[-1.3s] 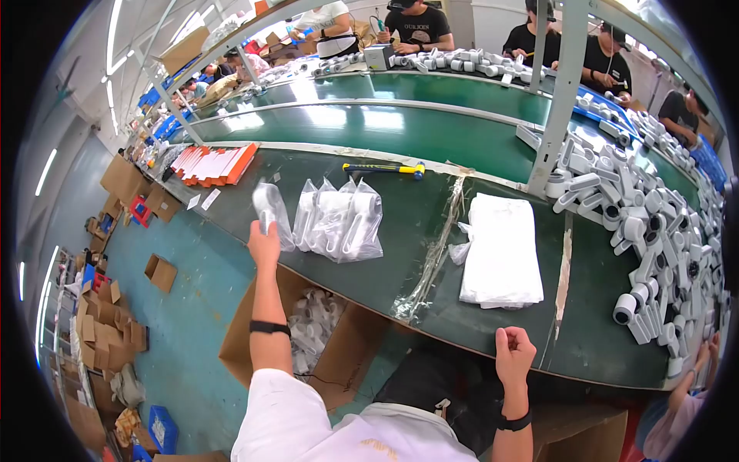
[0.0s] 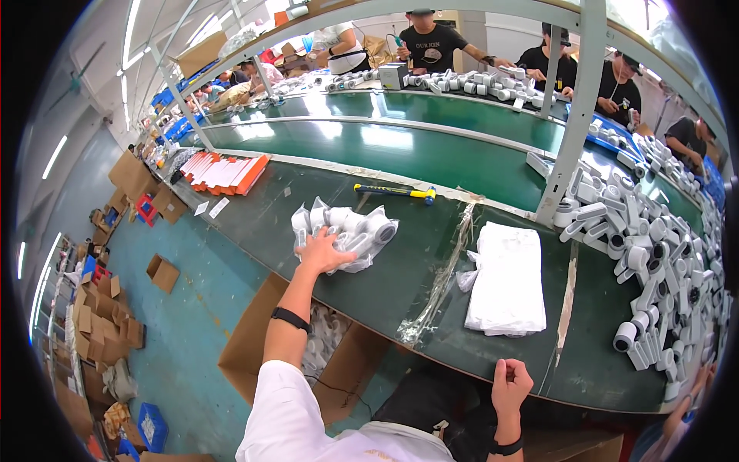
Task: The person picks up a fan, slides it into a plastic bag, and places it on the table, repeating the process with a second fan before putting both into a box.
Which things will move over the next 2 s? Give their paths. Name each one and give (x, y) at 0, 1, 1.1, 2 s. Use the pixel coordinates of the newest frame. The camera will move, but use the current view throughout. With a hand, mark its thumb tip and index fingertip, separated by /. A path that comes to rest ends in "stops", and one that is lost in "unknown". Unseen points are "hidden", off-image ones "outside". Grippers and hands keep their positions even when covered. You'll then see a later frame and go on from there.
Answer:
bunch of bagged white fans: (345, 234) (346, 233) (346, 231) (286, 259)
left hand: (355, 260)/(335, 235) (357, 259)/(338, 240) (357, 258)/(338, 239) (304, 286)/(279, 275)

